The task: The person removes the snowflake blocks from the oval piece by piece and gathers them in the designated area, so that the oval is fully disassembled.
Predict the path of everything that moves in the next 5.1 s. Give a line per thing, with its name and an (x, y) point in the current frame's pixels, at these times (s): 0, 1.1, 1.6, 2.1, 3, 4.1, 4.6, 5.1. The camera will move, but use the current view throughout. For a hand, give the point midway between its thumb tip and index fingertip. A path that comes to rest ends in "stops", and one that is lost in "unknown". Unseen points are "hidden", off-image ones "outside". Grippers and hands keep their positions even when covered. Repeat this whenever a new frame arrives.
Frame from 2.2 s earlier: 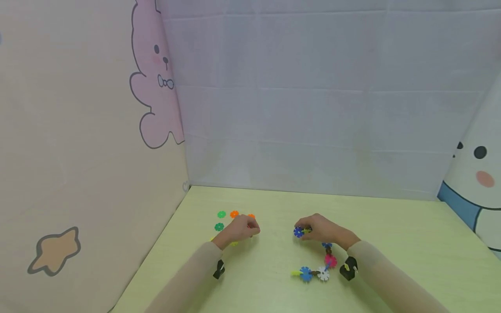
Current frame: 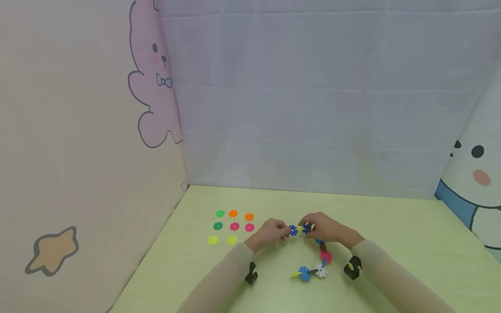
dark blue snowflake block: (293, 230) (293, 232) (292, 232) (291, 232) (288, 230) (264, 233) (254, 241) (251, 246)
left hand: (289, 233) (293, 231) (293, 230) (291, 229) (289, 228) (264, 231) (253, 238) (250, 244)

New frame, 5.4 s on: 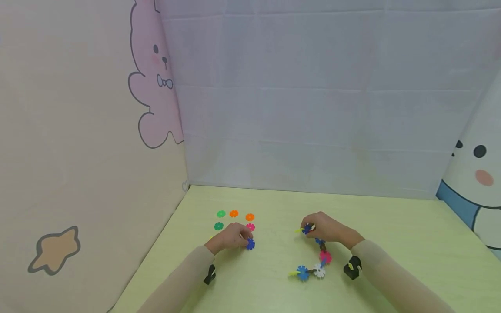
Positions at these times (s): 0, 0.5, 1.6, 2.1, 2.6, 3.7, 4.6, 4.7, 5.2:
left hand: (249, 242) (247, 239) (270, 230) (288, 234) (292, 234) (292, 236) (295, 232) stops

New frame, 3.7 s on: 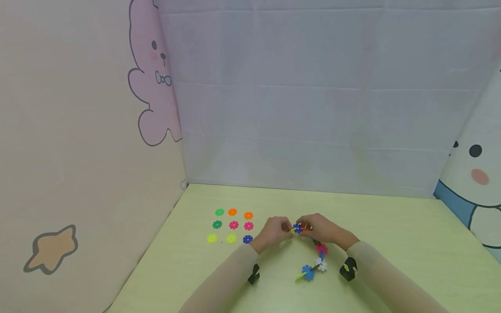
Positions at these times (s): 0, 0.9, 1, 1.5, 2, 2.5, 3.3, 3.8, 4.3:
yellow snowflake block: (292, 230) (293, 229) (293, 229) (289, 227) (275, 228) (267, 228) (266, 222) (267, 217) (267, 217)
left hand: (291, 234) (294, 231) (294, 230) (291, 230) (277, 230) (266, 227) (263, 221) (263, 216) (262, 216)

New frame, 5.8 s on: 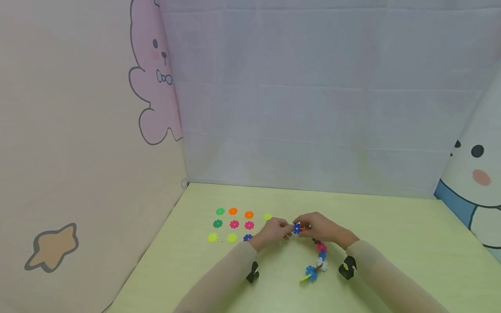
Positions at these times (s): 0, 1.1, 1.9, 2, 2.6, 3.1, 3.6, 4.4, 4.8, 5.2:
dark blue snowflake block: (297, 229) (295, 230) (291, 232) (291, 232) (288, 231) (279, 228) (268, 227) stops
left hand: (292, 230) (291, 233) (292, 233) (292, 233) (289, 233) (279, 227) (268, 227) (265, 228) (264, 227) (268, 224)

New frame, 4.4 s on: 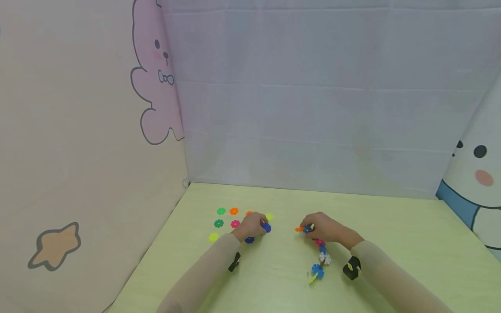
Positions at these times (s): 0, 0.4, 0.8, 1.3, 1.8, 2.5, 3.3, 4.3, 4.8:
left hand: (266, 228) (265, 227) (269, 224) (281, 228) (292, 231) stops

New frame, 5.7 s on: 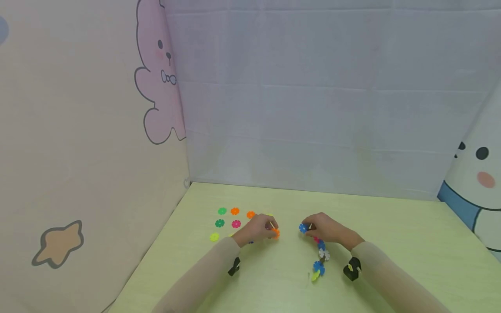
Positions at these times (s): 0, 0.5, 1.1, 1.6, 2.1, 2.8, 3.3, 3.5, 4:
orange snowflake block: (276, 233) (271, 241) (268, 239) (267, 241) (267, 241) (267, 241) hidden hidden hidden
left hand: (276, 233) (271, 241) (268, 240) (266, 235) (271, 225) (291, 232) stops

